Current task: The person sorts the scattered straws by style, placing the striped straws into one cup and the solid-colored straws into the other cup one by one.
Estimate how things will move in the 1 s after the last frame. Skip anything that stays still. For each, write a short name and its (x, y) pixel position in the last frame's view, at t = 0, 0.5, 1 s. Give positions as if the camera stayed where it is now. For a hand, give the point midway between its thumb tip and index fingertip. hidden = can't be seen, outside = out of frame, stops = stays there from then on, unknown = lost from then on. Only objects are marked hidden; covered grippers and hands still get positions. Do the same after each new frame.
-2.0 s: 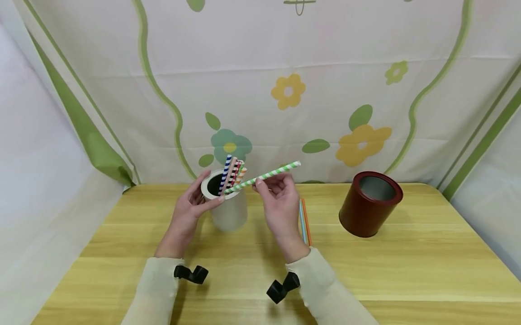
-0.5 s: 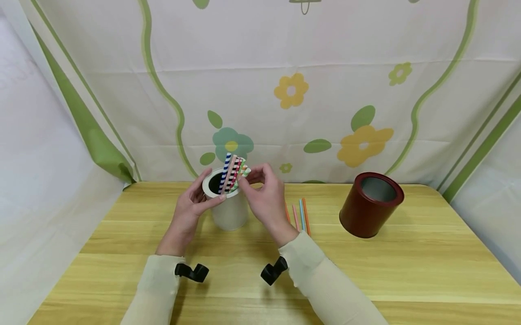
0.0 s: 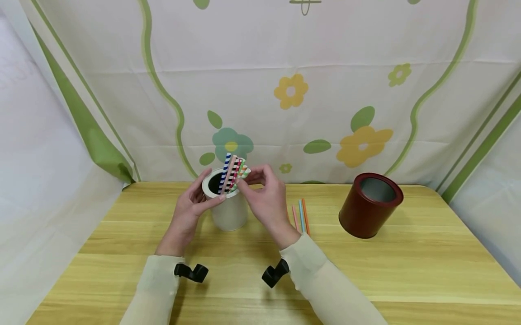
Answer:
right hand: (241, 177) (255, 176) (300, 183)

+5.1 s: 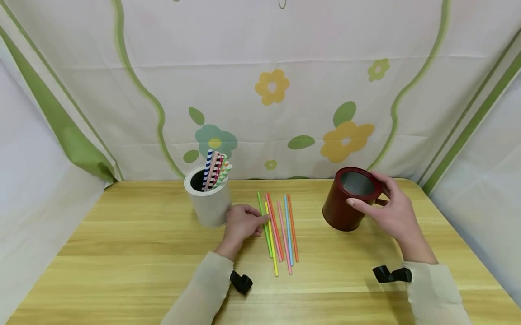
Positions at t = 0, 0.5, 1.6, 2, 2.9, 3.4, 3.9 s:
solid green straw: (265, 225) (265, 225) (262, 217) (268, 210) (272, 205) (287, 189) (304, 159)
left hand: (266, 219) (266, 220) (263, 211) (267, 203) (271, 200) (288, 189) (306, 160)

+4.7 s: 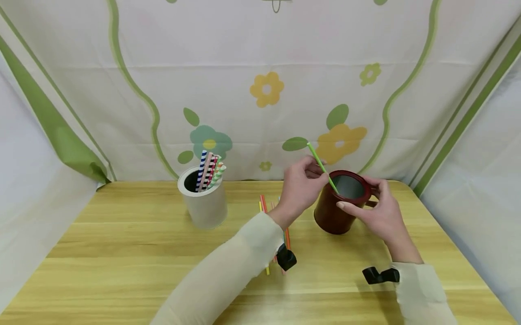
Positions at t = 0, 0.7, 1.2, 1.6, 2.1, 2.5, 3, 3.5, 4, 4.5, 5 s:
solid green straw: (324, 170) (332, 172) (332, 173) (333, 180) stops
left hand: (330, 172) (339, 177) (339, 177) (339, 176) (338, 178) (338, 178) (338, 177) (332, 176) (297, 183) (263, 200) (260, 211)

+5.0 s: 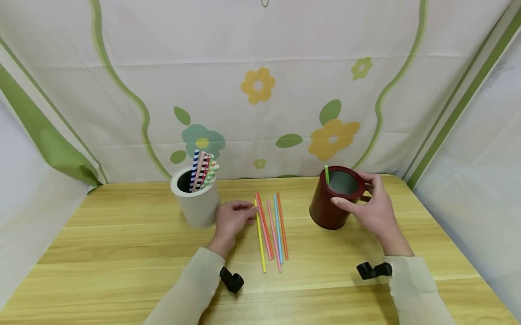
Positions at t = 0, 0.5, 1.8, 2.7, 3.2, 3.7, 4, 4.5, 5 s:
solid yellow straw: (260, 236) (260, 235) (264, 234) (257, 234) (256, 236) (260, 235) (264, 236) (274, 226) (281, 213)
left hand: (255, 209) (257, 213) (260, 215) (259, 212) (256, 213) (261, 209) (265, 207) (269, 197) (273, 185)

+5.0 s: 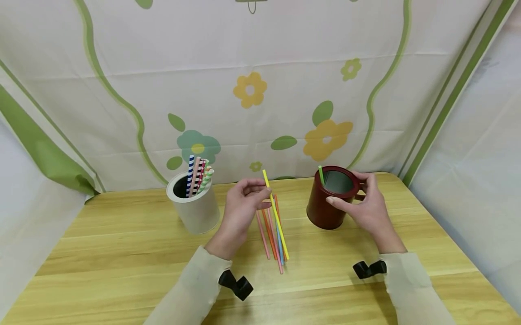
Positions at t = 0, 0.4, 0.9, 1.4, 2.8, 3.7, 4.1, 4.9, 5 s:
solid yellow straw: (276, 215) (278, 207) (282, 189) (287, 172) (315, 176) (321, 179) stops
left hand: (269, 187) (271, 181) (269, 171) (267, 163) (310, 170) (323, 179) stops

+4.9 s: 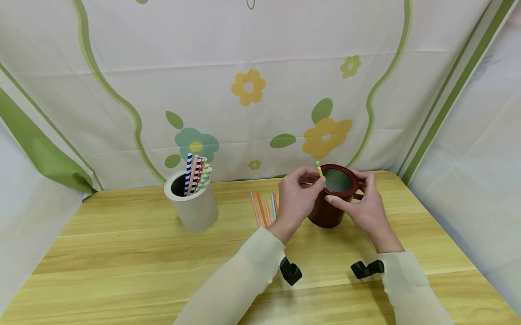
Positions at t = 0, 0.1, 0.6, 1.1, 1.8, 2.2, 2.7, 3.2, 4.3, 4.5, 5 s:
solid pink straw: (256, 211) (256, 211) (256, 211) (256, 211) (256, 211) (256, 211) (256, 211) (256, 211) (256, 225) stops
left hand: (325, 177) (325, 177) (326, 177) (326, 178) (325, 178) (322, 178) (305, 185) (263, 200) (253, 207) stops

